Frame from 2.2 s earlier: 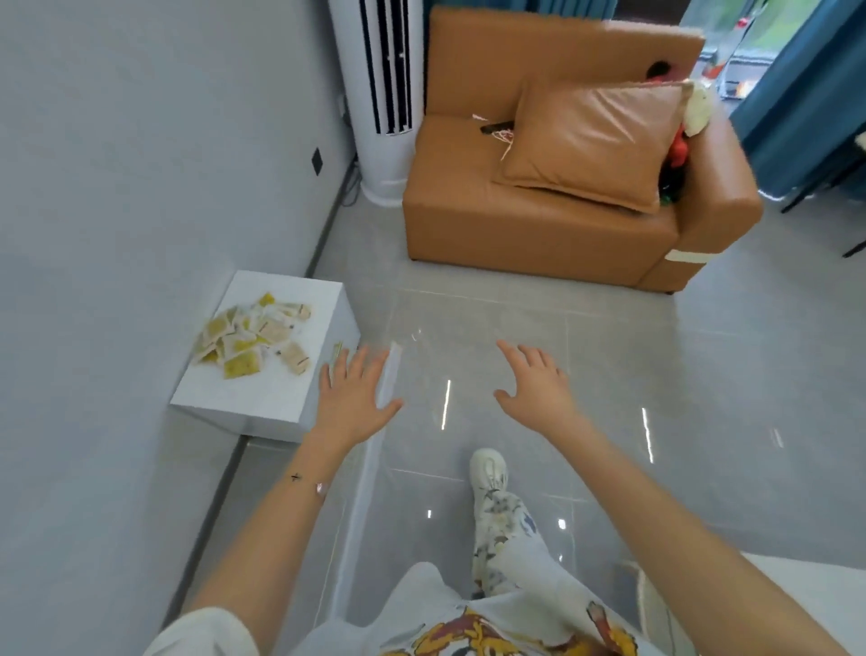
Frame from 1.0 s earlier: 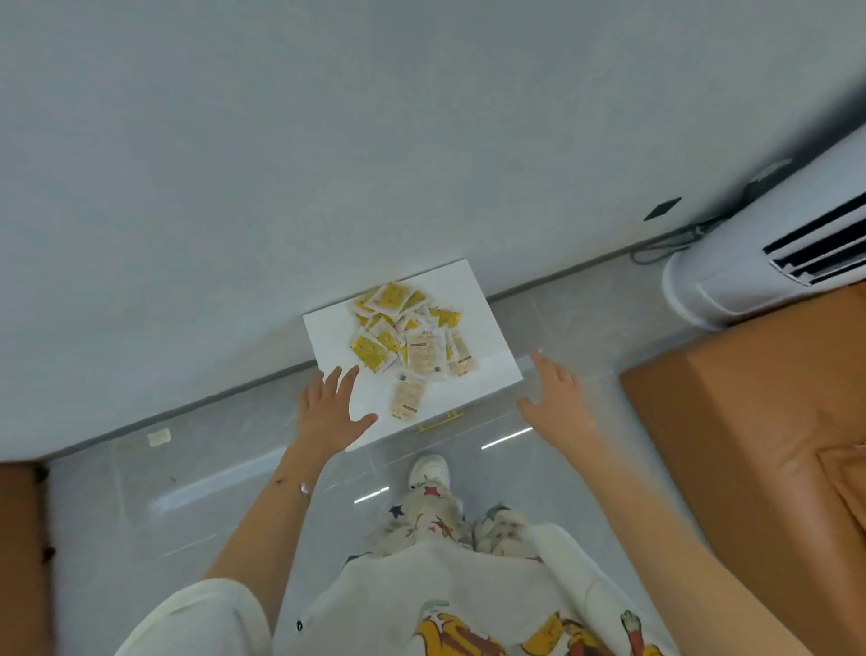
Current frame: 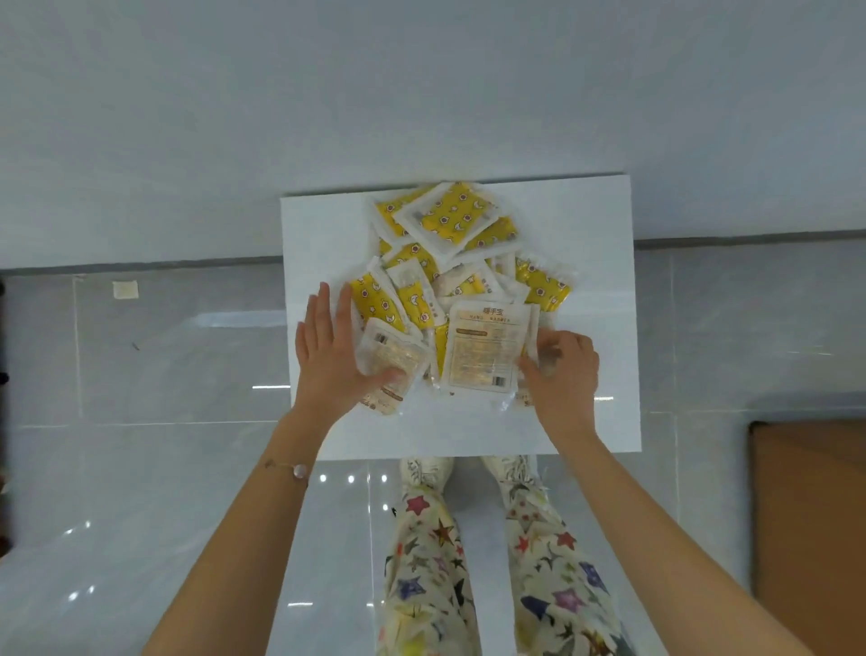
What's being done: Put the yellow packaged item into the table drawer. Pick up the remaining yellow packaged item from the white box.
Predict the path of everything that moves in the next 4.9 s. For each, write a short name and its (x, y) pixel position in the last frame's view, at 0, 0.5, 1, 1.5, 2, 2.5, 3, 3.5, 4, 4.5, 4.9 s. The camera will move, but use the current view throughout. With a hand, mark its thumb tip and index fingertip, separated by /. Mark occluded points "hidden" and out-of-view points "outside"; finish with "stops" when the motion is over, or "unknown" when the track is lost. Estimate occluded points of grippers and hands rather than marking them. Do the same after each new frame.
bunch of yellow-and-white packets, label side up: (390, 358) (380, 345) (369, 359) (365, 384) (304, 397) outside outside outside outside outside outside
stack of yellow-and-white packets, label side up: (487, 348) (497, 339) (511, 343) (474, 357) (512, 376) (223, 515) outside hidden hidden outside outside
left hand: (411, 371)/(343, 287) (389, 339)/(337, 289) (368, 352)/(344, 340) (351, 379)/(331, 369) (280, 388)/(246, 372) outside unknown
right hand: (521, 357)/(537, 341) (499, 347)/(527, 325) (521, 346)/(527, 328) (482, 361)/(491, 346) (518, 372)/(527, 346) (123, 622)/(224, 336) unknown

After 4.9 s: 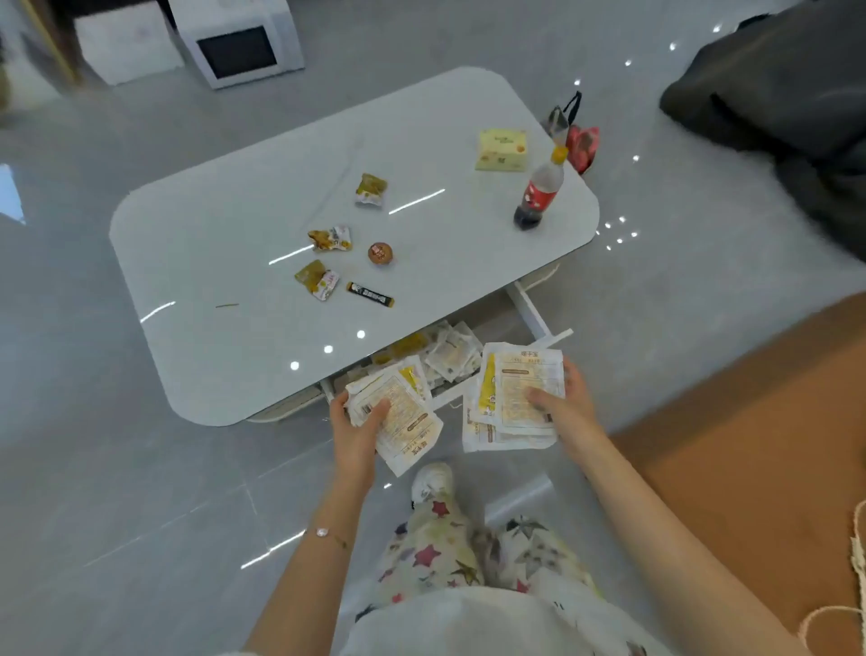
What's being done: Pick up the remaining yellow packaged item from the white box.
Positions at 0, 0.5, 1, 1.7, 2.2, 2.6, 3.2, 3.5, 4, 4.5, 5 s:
bunch of yellow-and-white packets, label side up: (398, 413) (386, 393) (376, 390) (373, 399) stops
stack of yellow-and-white packets, label side up: (516, 394) (446, 363) stops
left hand: (388, 403)/(360, 392) (378, 384)/(360, 380) (370, 384)/(349, 383) (315, 398)/(253, 378) outside outside outside outside outside outside outside
right hand: (524, 395)/(545, 363) (447, 358)/(458, 336) (440, 362)/(443, 334) (374, 321)/(343, 268) outside outside outside unknown

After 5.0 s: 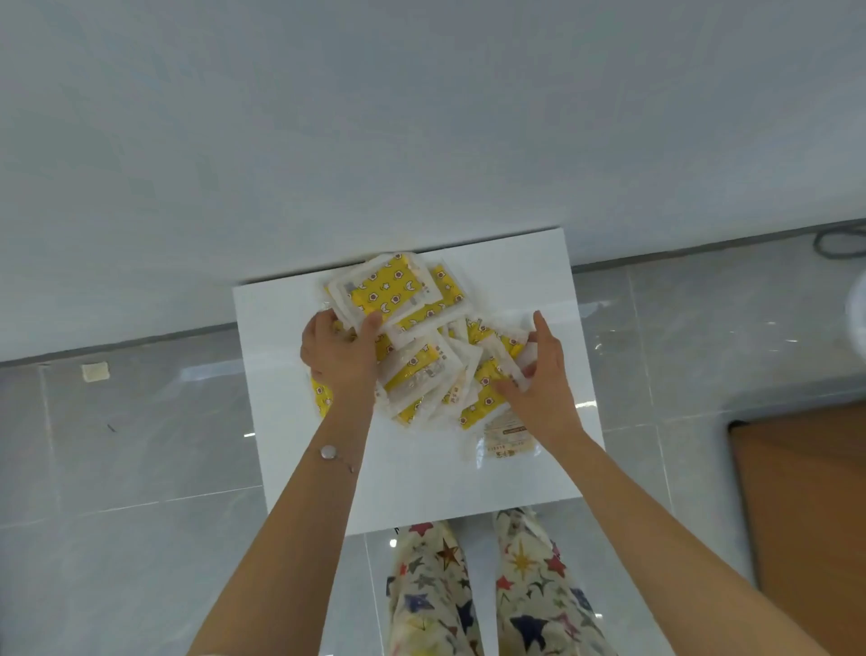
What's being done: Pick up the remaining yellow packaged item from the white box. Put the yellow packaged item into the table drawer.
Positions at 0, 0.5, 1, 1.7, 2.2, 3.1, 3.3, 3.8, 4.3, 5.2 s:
bunch of yellow patterned packets: (386, 289) (333, 311) (253, 504) hidden hidden hidden outside outside outside outside
bunch of yellow patterned packets: (492, 379) (523, 351) (497, 435) hidden hidden hidden hidden outside outside outside
left hand: (381, 306)/(354, 317) (312, 335)/(304, 333) (174, 512)/(140, 486) unknown
right hand: (491, 381)/(534, 313) (545, 351)/(557, 344) (549, 422)/(572, 353) unknown

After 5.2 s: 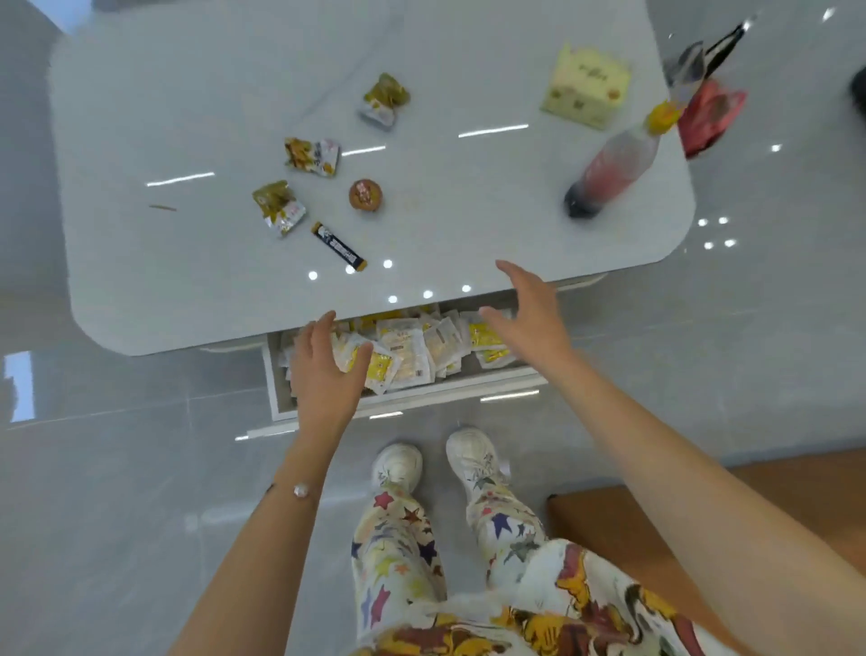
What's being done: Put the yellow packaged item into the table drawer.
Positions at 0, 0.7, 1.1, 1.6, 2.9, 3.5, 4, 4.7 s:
left hand: (366, 343)/(333, 312) (107, 517)/outside outside outside outside outside outside outside
right hand: (483, 308)/(497, 264) (301, 373)/(246, 236) outside outside outside outside outside outside

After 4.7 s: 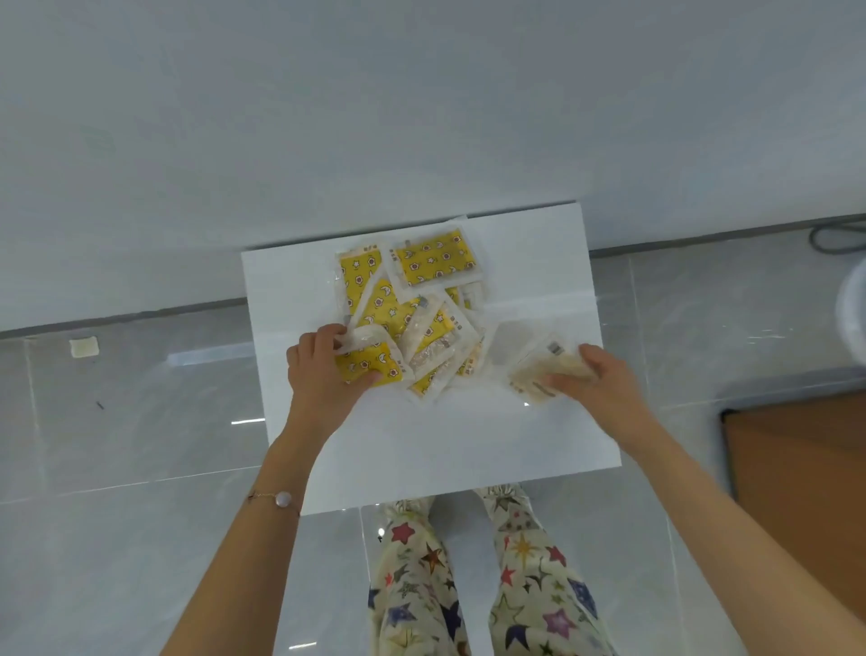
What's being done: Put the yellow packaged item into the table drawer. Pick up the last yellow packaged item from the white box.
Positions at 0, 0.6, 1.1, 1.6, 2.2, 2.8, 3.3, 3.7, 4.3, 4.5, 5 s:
fanned pair of yellow patterned packets: (371, 360) (390, 367) (351, 353) (348, 361) (307, 389) outside hidden hidden hidden hidden hidden
small bunch of packets with printed label on top: (544, 368) (441, 249) (429, 252) (408, 265) (453, 290) hidden hidden hidden hidden hidden hidden
left hand: (378, 376)/(343, 334) (403, 368)/(376, 340) (356, 358)/(335, 338) (351, 362)/(329, 348) (315, 392)/(277, 371) unknown
right hand: (541, 377)/(560, 366) (448, 237)/(457, 234) (440, 242)/(450, 228) (432, 266)/(440, 230) (473, 288)/(491, 238) unknown

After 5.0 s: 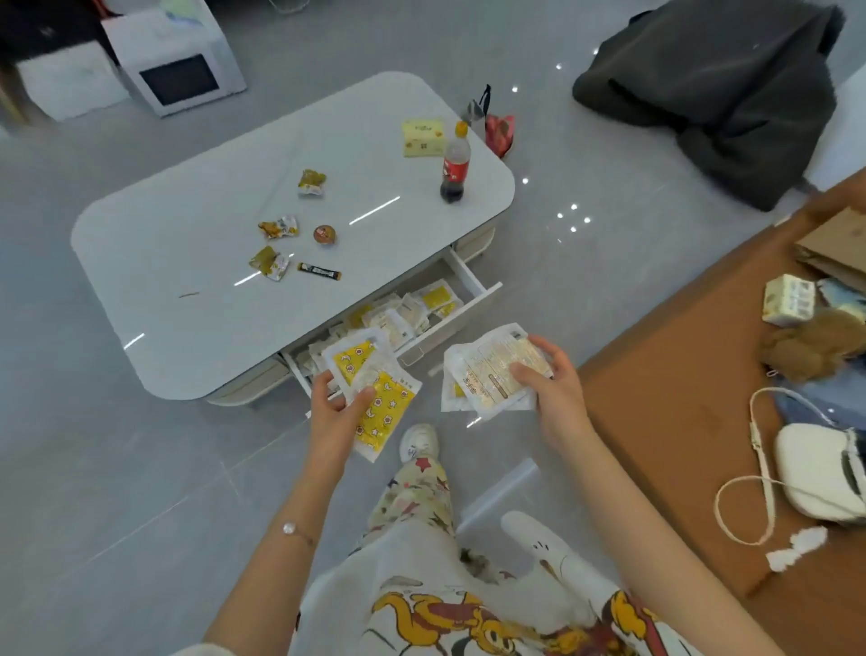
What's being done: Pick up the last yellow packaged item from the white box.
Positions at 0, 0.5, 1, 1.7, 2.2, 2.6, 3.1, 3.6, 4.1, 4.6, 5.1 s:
fanned pair of yellow patterned packets: (372, 390) (340, 335) (353, 343) (356, 345) (356, 345) (356, 345) hidden hidden hidden hidden hidden
small bunch of packets with printed label on top: (494, 371) (438, 282) (391, 311) (390, 315) (390, 315) (390, 315) hidden hidden hidden hidden hidden
left hand: (372, 388)/(347, 371) (339, 333)/(316, 330) (346, 337)/(333, 344) (334, 313)/(317, 315) (302, 254)/(260, 249) (230, 390)/(159, 408) outside outside outside outside outside
right hand: (509, 370)/(525, 341) (450, 285)/(457, 261) (398, 314)/(402, 300) (377, 276)/(383, 259) (343, 226)/(320, 185) (245, 322)/(189, 286) outside outside outside outside outside

